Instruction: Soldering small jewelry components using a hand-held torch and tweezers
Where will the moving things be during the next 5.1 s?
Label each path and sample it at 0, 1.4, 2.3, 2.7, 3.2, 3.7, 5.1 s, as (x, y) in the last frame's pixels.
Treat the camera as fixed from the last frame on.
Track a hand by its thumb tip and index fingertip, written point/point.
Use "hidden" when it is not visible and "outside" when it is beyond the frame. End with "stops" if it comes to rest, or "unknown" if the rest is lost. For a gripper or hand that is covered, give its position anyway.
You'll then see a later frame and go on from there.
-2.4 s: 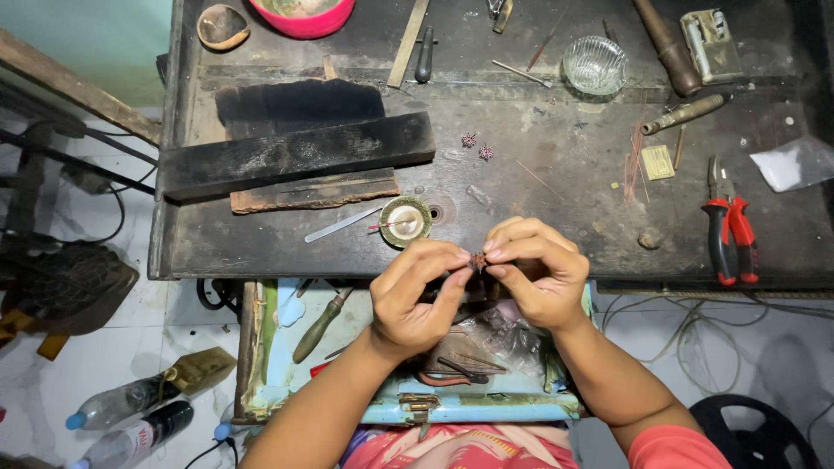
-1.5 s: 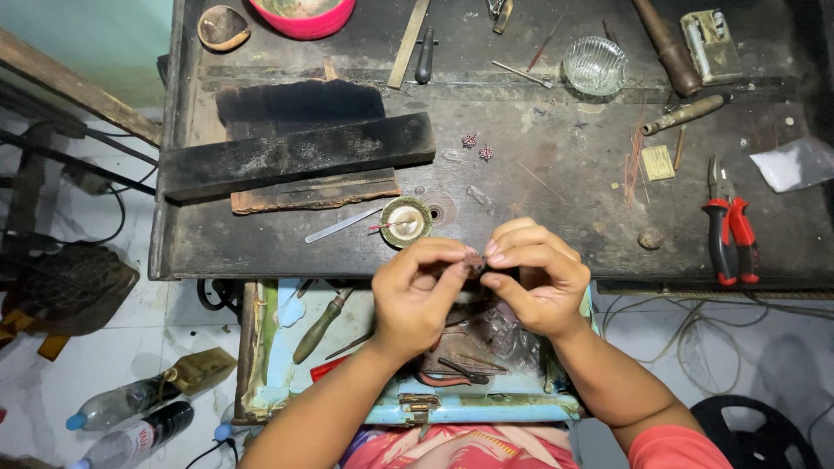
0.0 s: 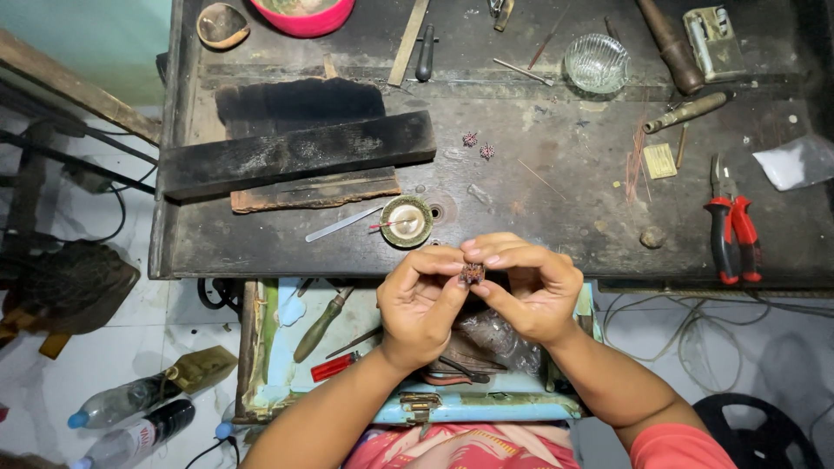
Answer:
small copper jewelry piece: (473, 272) (472, 275) (471, 273) (468, 268) (472, 270) (472, 268) (482, 240)
left hand: (463, 277)/(455, 273) (463, 276)/(454, 272) (473, 280)/(471, 269) (475, 278)/(473, 268) (469, 271)/(462, 264) (462, 270)/(461, 275) (428, 263)/(399, 207)
right hand: (471, 284)/(487, 268) (470, 284)/(486, 272) (482, 280)/(485, 271) (478, 276)/(479, 267) (490, 289)/(486, 266) (483, 268)/(481, 260) (483, 246)/(483, 230)

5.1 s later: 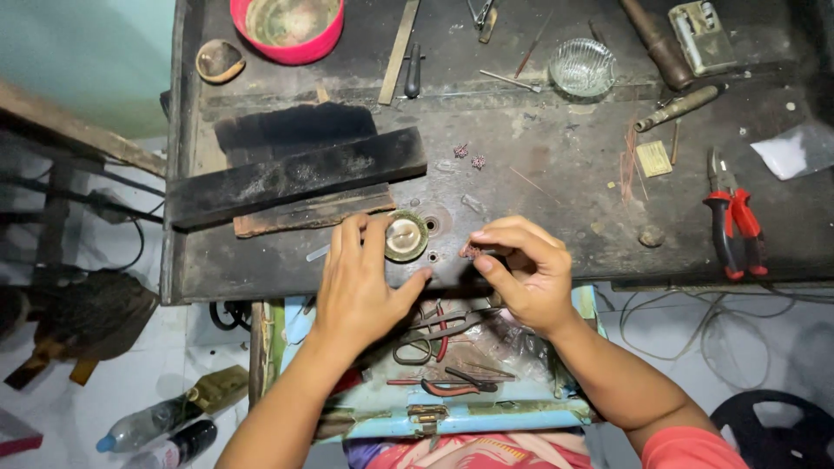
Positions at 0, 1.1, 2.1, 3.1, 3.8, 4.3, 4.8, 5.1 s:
small copper jewelry piece: (470, 250) (472, 225) (470, 228) (470, 225) (461, 253) stops
small round green dish: (403, 237) (436, 258) stops
thin red-handled applicator brush: hidden (425, 258) (428, 258) (429, 262) (412, 268) stops
left hand: (423, 275)/(391, 222) (409, 265)/(403, 254) (411, 261)/(411, 265) (414, 264)/(412, 269) (393, 270)/(394, 275) stops
right hand: (471, 256)/(471, 240) (471, 233)/(473, 219) (468, 234)/(471, 220) (470, 235)/(471, 216) (461, 257)/(461, 244) stops

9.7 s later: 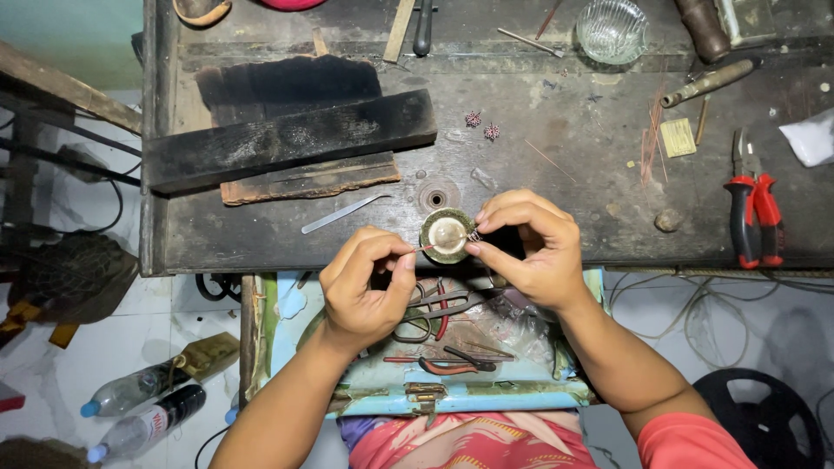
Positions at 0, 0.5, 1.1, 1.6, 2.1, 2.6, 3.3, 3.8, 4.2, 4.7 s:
small copper jewelry piece: (474, 236) (474, 236) (474, 236) (473, 236) (475, 231) (491, 211) (491, 205) (497, 199) (491, 204) (470, 232)
left hand: (409, 250)/(409, 252) (407, 249)/(408, 252) (408, 252)/(408, 255) (408, 251)/(408, 253) (393, 242)/(393, 245) (414, 239)/(414, 244) (419, 241)/(420, 246) (420, 242)/(420, 248) (415, 239)/(414, 246) (395, 246)/(395, 250)
right hand: (467, 240)/(483, 231) (467, 240)/(483, 233) (469, 241)/(483, 233) (469, 240)/(483, 235) (470, 239)/(484, 227) (495, 216)/(504, 210) (487, 215)/(497, 194) (495, 208)/(504, 184) (486, 213)/(495, 192) (469, 238)/(466, 221)

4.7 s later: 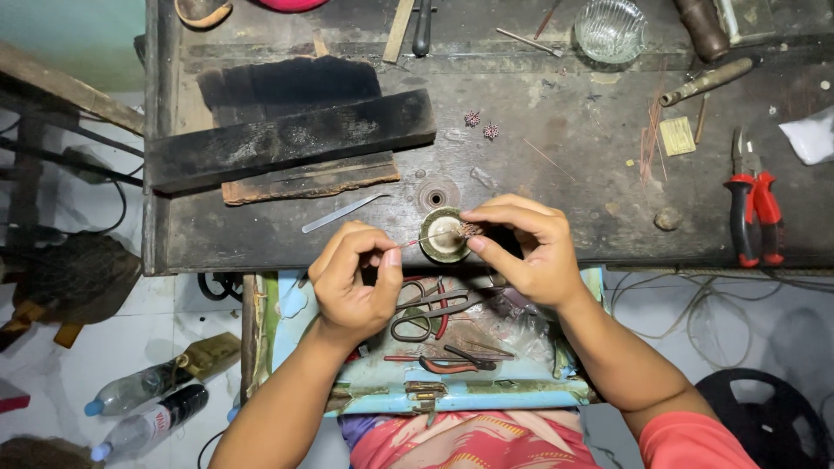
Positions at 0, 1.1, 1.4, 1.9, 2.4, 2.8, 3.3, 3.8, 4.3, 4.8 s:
small copper jewelry piece: (469, 231) (470, 235) (469, 236) (469, 236) (469, 235) (477, 221) (489, 200) (486, 202) (479, 220) (471, 227)
thin red-handled applicator brush: (421, 240) (424, 240) (424, 240) (424, 240) (424, 240) (419, 232) (437, 236) (438, 238) (424, 244) (425, 240)
left hand: (394, 245)/(395, 248) (402, 244)/(402, 245) (403, 244)/(404, 245) (402, 244)/(402, 245) (402, 244)/(402, 245) (398, 234)/(398, 240) (417, 239)/(417, 244) (419, 240)/(419, 245) (406, 249)/(406, 251) (407, 243)/(407, 246)
right hand: (468, 236)/(464, 220) (468, 240)/(467, 230) (467, 241)/(465, 232) (467, 242)/(466, 230) (466, 242)/(465, 230) (471, 225)/(473, 208) (485, 208)/(491, 188) (480, 208)/(490, 192) (475, 223)/(485, 212) (470, 230)/(478, 220)

